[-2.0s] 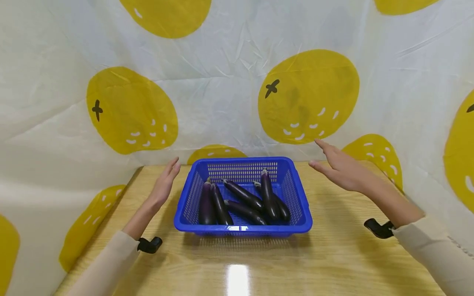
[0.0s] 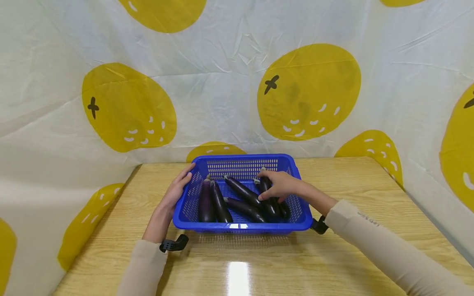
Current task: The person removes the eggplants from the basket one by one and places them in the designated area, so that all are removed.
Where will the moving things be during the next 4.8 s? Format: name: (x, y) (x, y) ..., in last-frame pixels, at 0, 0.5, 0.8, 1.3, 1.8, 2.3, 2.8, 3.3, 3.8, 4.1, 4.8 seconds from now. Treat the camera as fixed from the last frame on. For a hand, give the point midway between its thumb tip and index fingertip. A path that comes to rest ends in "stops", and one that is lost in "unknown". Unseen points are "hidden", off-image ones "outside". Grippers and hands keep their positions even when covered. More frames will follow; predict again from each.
dark purple eggplant: (269, 197) (267, 192) (267, 185) (285, 176) (311, 167) (322, 168) (321, 171) (319, 173) (318, 174) stops
right hand: (262, 188) (263, 186) (265, 179) (286, 166) (317, 156) (330, 157) (329, 162) (326, 165) (324, 167) (321, 169) (321, 173)

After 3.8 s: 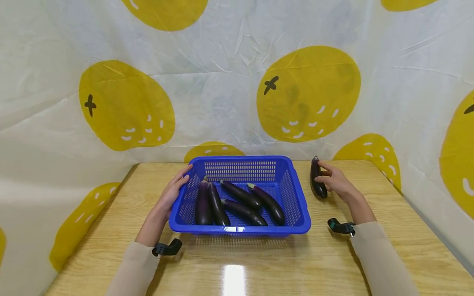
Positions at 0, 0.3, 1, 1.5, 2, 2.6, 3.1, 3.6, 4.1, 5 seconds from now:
right hand: (322, 170) (319, 172) (319, 176) (318, 177) (318, 177) (320, 175) (327, 163) (319, 154) (302, 156) (259, 167)

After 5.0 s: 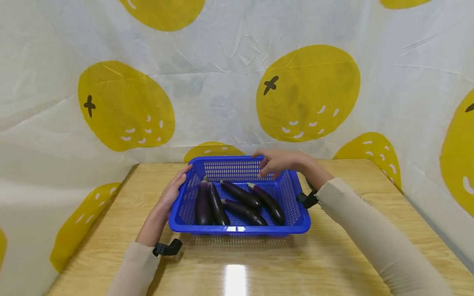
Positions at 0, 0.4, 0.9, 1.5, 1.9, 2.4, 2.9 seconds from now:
dark purple eggplant with pale green cap: (269, 202) (269, 202) (269, 202) (268, 201) (266, 198) (262, 189) (262, 181)
right hand: (259, 167) (261, 180) (261, 192) (260, 190) (259, 188) (259, 179) (260, 171)

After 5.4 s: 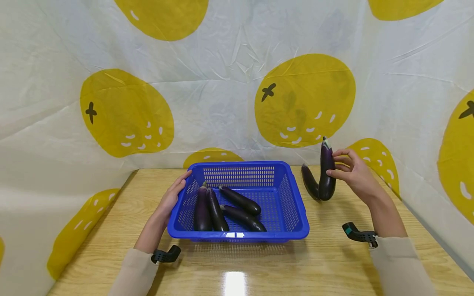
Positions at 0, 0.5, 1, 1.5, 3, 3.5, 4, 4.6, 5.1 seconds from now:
dark purple eggplant with pale green cap: (327, 170) (336, 172) (337, 176) (337, 174) (327, 184) stops
right hand: (335, 164) (343, 165) (345, 168) (345, 170) (331, 183) (332, 183) (331, 182) (333, 181) (334, 178)

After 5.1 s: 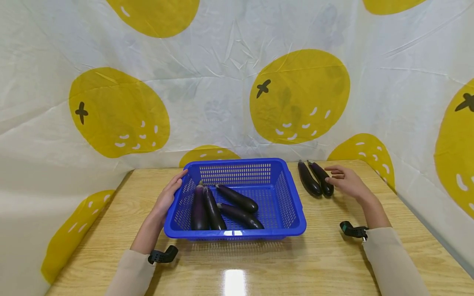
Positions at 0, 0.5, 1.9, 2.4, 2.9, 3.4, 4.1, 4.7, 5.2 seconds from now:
right hand: (331, 174) (329, 166) (265, 153) (239, 169) (233, 190) (237, 196) (237, 198) (238, 198) (235, 192)

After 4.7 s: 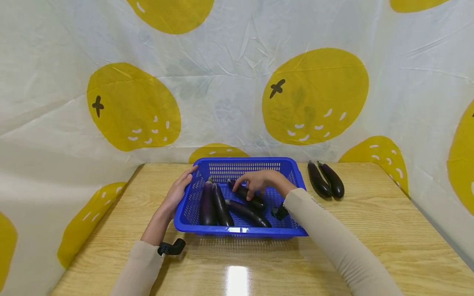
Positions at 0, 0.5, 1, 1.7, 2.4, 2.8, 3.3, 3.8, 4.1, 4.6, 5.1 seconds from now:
dark purple eggplant: (247, 194) (245, 188) (243, 179) (260, 166) (282, 163) (300, 164) (317, 169) (326, 172) (328, 172) (333, 172) (343, 171)
right hand: (246, 197) (244, 190) (241, 179) (258, 166) (283, 162) (301, 162) (318, 167) (328, 169) (329, 170) (335, 170) (346, 168)

